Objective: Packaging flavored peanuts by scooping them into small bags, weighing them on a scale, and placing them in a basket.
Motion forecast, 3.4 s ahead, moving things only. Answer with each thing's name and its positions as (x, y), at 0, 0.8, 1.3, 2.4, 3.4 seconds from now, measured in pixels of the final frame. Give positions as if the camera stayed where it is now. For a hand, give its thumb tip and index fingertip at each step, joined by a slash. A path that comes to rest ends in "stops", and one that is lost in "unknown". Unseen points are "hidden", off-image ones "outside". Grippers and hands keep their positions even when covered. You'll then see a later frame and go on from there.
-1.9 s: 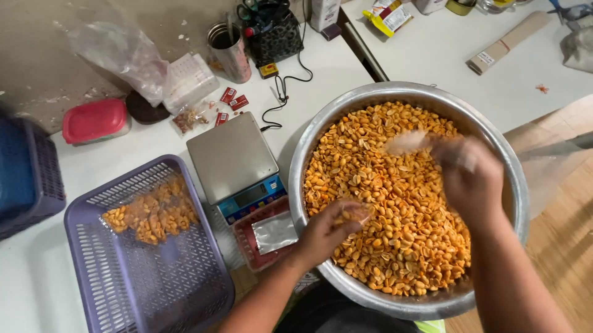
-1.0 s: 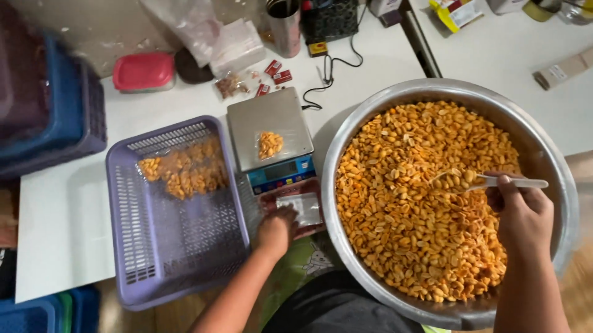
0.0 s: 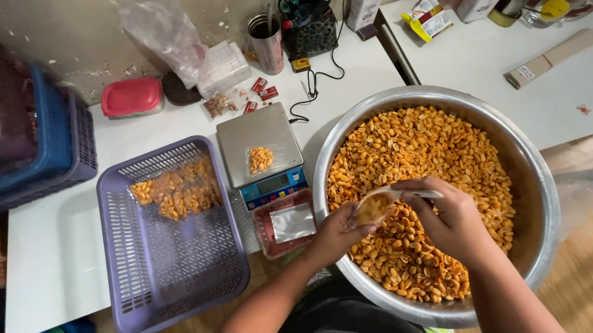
white plastic spoon: (394, 196) (466, 190) (442, 190) (472, 203) (489, 214)
small clear bag of orange peanuts: (260, 159) (260, 159) (332, 193) (270, 138) (368, 236)
small clear bag of orange peanuts: (370, 212) (251, 142) (236, 155) stops
left hand: (373, 228)/(370, 216) (280, 159)/(271, 147) (348, 203)/(347, 197) (275, 142)/(267, 129) (365, 210)/(373, 217)
right hand: (407, 197)/(397, 187) (486, 185)/(474, 181) (462, 188)/(450, 184) (496, 203)/(484, 196) (511, 214)/(502, 207)

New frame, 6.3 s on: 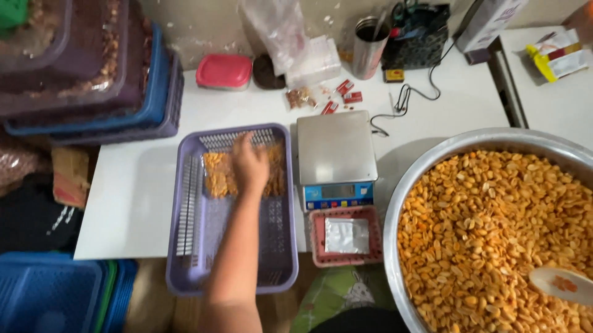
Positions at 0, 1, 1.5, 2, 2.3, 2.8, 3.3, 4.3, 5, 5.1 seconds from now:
white plastic spoon: hidden hidden hidden (576, 303) (574, 305) (575, 304) (503, 250) (451, 239) (484, 236) (462, 238)
small clear bag of pale peanuts: (301, 97) (303, 91) (366, 95) (423, 273) (433, 284) (470, 283) (466, 300) (457, 310) stops
left hand: (260, 147)/(251, 135) (333, 101)/(320, 90) (353, 88)/(344, 82) (417, 266)/(428, 251) (428, 289)/(441, 274) (469, 312)/(479, 277) (461, 330)/(478, 320) outside/(459, 314) stops

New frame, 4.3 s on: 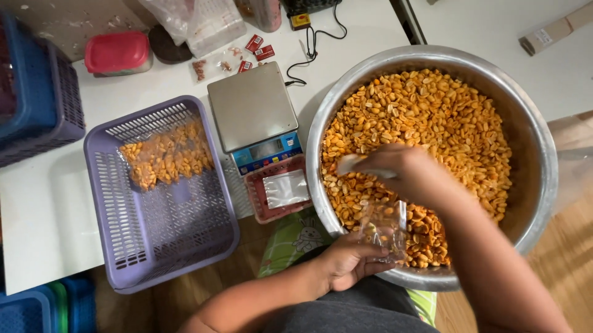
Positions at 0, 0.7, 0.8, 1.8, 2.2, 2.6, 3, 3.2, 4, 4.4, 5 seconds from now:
white plastic spoon: (363, 166) (387, 155) (369, 162) (344, 183) (354, 144) (420, 148) (454, 139) (438, 134) (376, 150) (490, 156) (503, 181)
small clear bag of pale peanuts: (383, 229) (383, 228) (383, 228) (382, 235) (382, 230) (372, 225) (375, 229) (373, 227) (379, 229) (389, 208) (392, 208)
left hand: (387, 253)/(391, 233) (387, 249)/(392, 229) (389, 250)/(394, 230) (389, 249)/(393, 230) (388, 250)/(390, 232) (376, 248)/(382, 238) (379, 249)/(386, 231) (378, 247)/(382, 240) (383, 252)/(387, 240) (390, 229)/(401, 221) (378, 224)/(384, 218)
right hand: (373, 171)/(351, 170) (395, 159)/(385, 157) (375, 164)/(366, 164) (367, 195)/(344, 188) (385, 162)/(353, 150) (459, 158)/(426, 143) (471, 149)/(457, 141) (462, 151)/(447, 136) (404, 157)/(386, 143) (497, 171)/(497, 154) (519, 180)/(516, 177)

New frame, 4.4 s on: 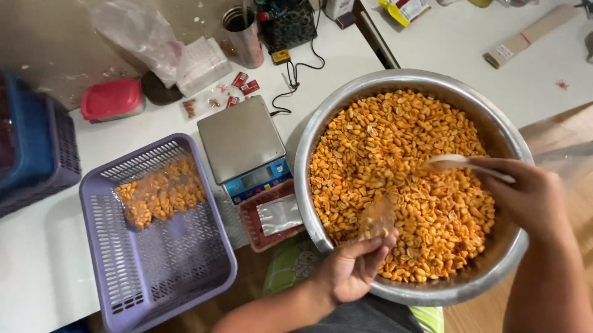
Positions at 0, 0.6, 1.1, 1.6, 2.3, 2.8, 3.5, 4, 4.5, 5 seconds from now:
white plastic spoon: (465, 164) (482, 187) (477, 187) (485, 184) (425, 195) (404, 225) (493, 207) (519, 216) stops
small clear bag of pale peanuts: (377, 222) (380, 222) (347, 197) (352, 183) (385, 208) (368, 244) (362, 246) (363, 251) (368, 251) (375, 259)
left hand: (380, 243)/(390, 235) (368, 240)/(375, 233) (337, 209)/(331, 217) (333, 199)/(335, 193) (375, 229)/(370, 217) (387, 258)/(393, 229) (367, 248)/(366, 245) (367, 251)/(369, 245) (370, 258)/(372, 252) (382, 269)/(381, 262)
right hand: (473, 177)/(471, 161) (496, 184)/(494, 182) (495, 180)/(492, 179) (506, 180)/(501, 181) (406, 219)/(428, 203) (395, 251)/(397, 242) (469, 218)/(486, 216) (501, 217)/(518, 220) (501, 216)/(519, 222) (507, 220)/(515, 221)

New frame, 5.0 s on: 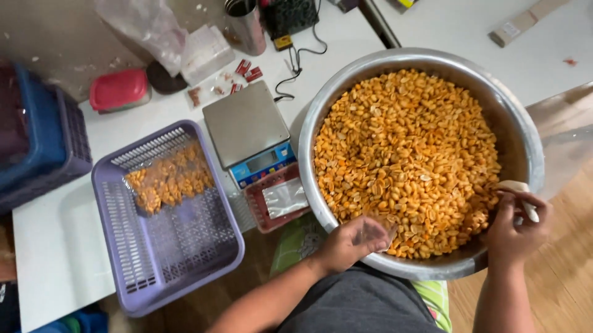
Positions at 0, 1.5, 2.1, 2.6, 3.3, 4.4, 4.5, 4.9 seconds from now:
small clear bag of pale peanuts: (378, 236) (353, 220) (328, 188) (329, 188) (332, 192) stops
left hand: (385, 244)/(384, 239) (356, 221)/(356, 218) (336, 190)/(334, 187) (337, 190)/(337, 186) (342, 195)/(341, 191) stops

